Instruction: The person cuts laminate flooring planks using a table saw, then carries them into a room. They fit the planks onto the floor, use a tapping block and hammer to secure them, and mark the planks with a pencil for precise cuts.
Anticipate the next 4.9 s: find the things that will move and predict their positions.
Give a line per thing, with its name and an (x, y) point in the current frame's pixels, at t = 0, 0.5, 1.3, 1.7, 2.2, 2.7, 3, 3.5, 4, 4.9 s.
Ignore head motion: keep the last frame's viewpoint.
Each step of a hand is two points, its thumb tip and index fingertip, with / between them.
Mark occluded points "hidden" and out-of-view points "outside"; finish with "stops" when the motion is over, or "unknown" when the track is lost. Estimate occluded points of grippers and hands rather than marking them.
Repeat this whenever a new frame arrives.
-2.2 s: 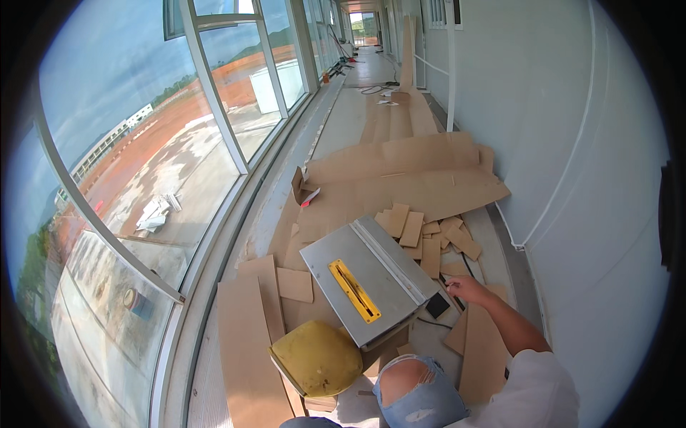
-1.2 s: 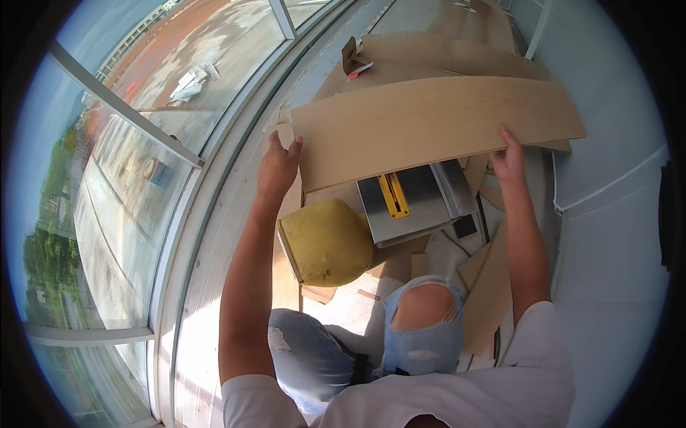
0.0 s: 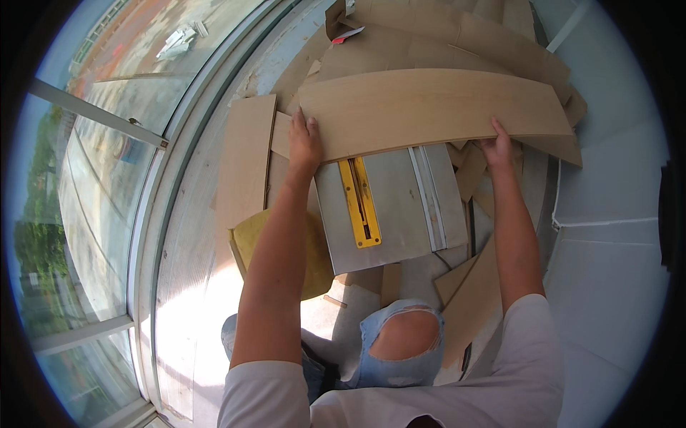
light wood laminate plank: (429, 109) (437, 118) (451, 157) (458, 180) (485, 189) (539, 257) (529, 273) (488, 301) (506, 269) (487, 306)
long light wood laminate plank: (244, 166) (244, 166) (244, 166) (244, 166) (244, 166) (244, 166) (244, 166) (244, 166) (247, 230) (203, 191)
laminate offcut with black underside: hidden hidden hidden (342, 181) (345, 197) (329, 199) (518, 89) (520, 111) stops
left hand: (312, 119)/(301, 107) (314, 133)/(301, 120) unknown
right hand: (495, 118)/(492, 113) (497, 127)/(494, 122) (510, 169)/(508, 162) (514, 186)/(512, 178) (533, 197)/(531, 184) (566, 242)/(563, 227) (536, 280)/(536, 269) (498, 323)/(500, 313) (494, 314)/(501, 309) (426, 225)/(419, 204)

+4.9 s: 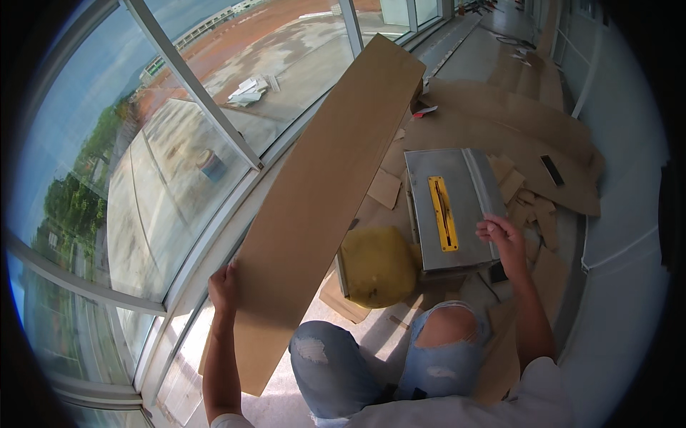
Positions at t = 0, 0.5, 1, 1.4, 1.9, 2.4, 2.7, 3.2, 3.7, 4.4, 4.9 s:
long light wood laminate plank: (311, 203) (424, 186) (471, 173) (478, 170) (485, 173) (488, 174) (490, 176) (489, 168) (464, 167) (456, 159) (461, 165)
left hand: (233, 262)/(232, 278) (344, 165)/(335, 147) (356, 165)/(351, 168) (399, 157)/(389, 160) (404, 157)/(396, 154) (403, 160)/(395, 159) (404, 163)/(396, 161) (403, 151)/(399, 159) (375, 168)/(375, 175) (380, 176)/(370, 180) (383, 184)/(377, 190)
right hand: (491, 225)/(486, 215) (510, 187)/(505, 175) (556, 171)/(554, 168) (538, 170)/(538, 168) (540, 174)/(539, 172) (540, 178)/(541, 175) (540, 179)/(540, 176) (535, 171)/(536, 170) (517, 156)/(516, 155) (509, 148)/(507, 145) (513, 153)/(510, 151)

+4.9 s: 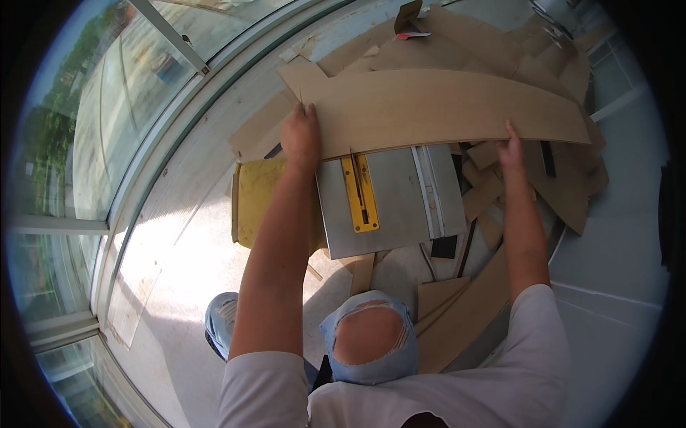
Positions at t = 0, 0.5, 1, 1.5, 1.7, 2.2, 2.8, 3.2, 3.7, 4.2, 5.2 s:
long light wood laminate plank: (439, 108) (449, 125) (457, 145) (462, 154) (463, 159) (475, 157) (471, 149) (472, 162) (479, 176) (483, 165) (228, 47)
small laminate offcut: hidden hidden (331, 170) (336, 181) (338, 182) (332, 160) (332, 166) (335, 181) (337, 196) (298, 161) hidden
left hand: (313, 104)/(308, 111) (315, 124)/(305, 123) (319, 145)/(309, 141) (322, 158)/(310, 151) (324, 166)/(312, 159) (319, 158)/(314, 158) (317, 160)/(315, 162) (320, 178)/(317, 173) (321, 194)/(314, 186) (287, 163)/(290, 161) (73, 239)/(91, 229)
right hand: (510, 121)/(508, 117) (513, 135)/(511, 130) (520, 155)/(516, 148) (522, 163)/(519, 156) (525, 169)/(522, 162) (529, 169)/(528, 163) (531, 156)/(529, 149) (529, 174)/(529, 165) (535, 187)/(534, 176) (565, 191)/(560, 177) (400, 103)/(393, 95)

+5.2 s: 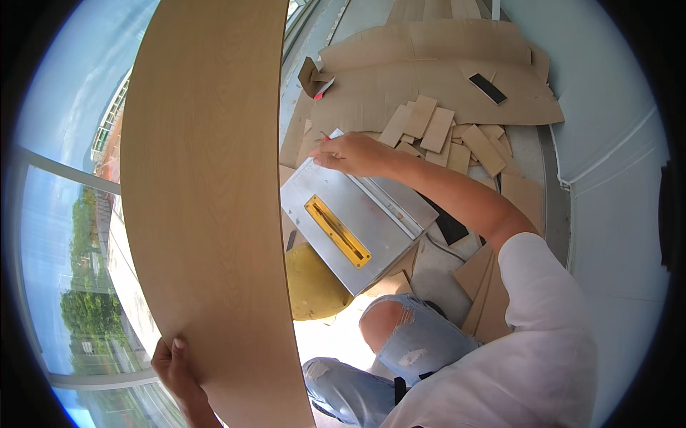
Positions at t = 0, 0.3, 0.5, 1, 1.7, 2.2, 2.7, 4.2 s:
light wood laminate plank: (517, 219) (517, 219) (517, 219) (517, 219) (504, 275) (494, 266) (495, 258) outside
long light wood laminate plank: (209, 214) (245, 262) (269, 279) (215, 304) (198, 346) (258, 251) (330, 266) outside
short square laminate piece: (472, 274) (472, 274) (472, 274) (472, 274) (472, 274) (463, 275) (456, 280) hidden
red pencil: (325, 137) (312, 144) hidden hidden hidden hidden hidden hidden
left hand: (179, 338)/(187, 336) (238, 409)/(250, 414) (262, 421)/outside (263, 410)/(278, 412) (266, 393)/(270, 394) (274, 379)/(282, 380) (276, 350)/(278, 365) outside
right hand: (319, 174)/(317, 169) (317, 147)/(325, 145) (314, 147)/(328, 146) (448, 182)/(446, 176) (511, 290)/(519, 289) (509, 283)/(513, 281) (511, 287)/(517, 279) (568, 382)/(564, 342)

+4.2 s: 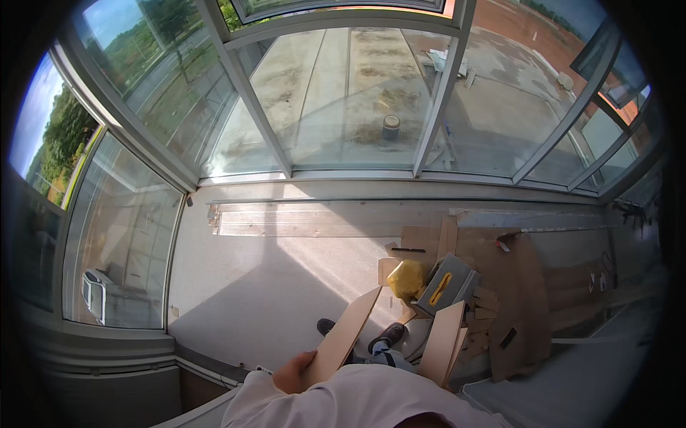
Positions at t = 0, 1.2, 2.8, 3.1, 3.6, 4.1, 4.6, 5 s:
light wood laminate plank: (442, 342) (232, 248) (147, 384) (155, 410) outside outside outside outside
long light wood laminate plank: (341, 337) (270, 353) (215, 403) outside outside outside outside outside
left hand: (317, 349)/(320, 358) (288, 359)/(298, 356) (214, 393)/(217, 381) (209, 422)/(207, 413) outside outside outside outside
right hand: (431, 383)/(436, 378) (277, 234)/(275, 226) (147, 357)/(146, 355) (146, 383)/(145, 382) (153, 423)/(153, 421) outside outside outside

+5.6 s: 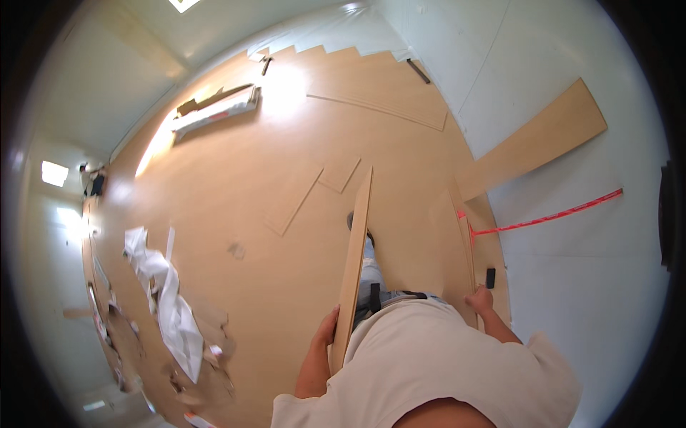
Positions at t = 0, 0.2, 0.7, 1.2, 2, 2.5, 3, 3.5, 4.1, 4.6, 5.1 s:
light wood laminate plank: (459, 257) (446, 212) (403, 149) (385, 84) (371, 20) (361, 2) (355, 29) (360, 34) (349, 39) (339, 42) (336, 44)
long light wood laminate plank: (352, 273) (323, 212) (191, 64) (202, 60) (287, 24) (307, 18) (315, 31) (319, 39) (320, 30) stops
short square laminate piece: hidden hidden hidden hidden hidden hidden (347, 31) (350, 35) (342, 30) (361, 37) (375, 41)
left hand: (336, 306)/(348, 312) (298, 233)/(305, 240) (180, 110)/(183, 116) (181, 56)/(181, 59) (270, 30)/(272, 31) (302, 23)/(303, 23) (323, 37)/(323, 37) (325, 42)/(327, 43) (339, 38)/(336, 45) (330, 35)/(325, 42) (320, 40)/(317, 46)
right hand: (466, 298)/(474, 292) (457, 256)/(466, 249) (425, 184)/(433, 182) (404, 101)/(412, 100) (374, 23)/(381, 23) (367, 7)/(372, 7) (363, 26)/(365, 27) (367, 28)/(369, 28) (360, 28)/(360, 31) (366, 35)/(365, 37) (381, 41)/(381, 44)

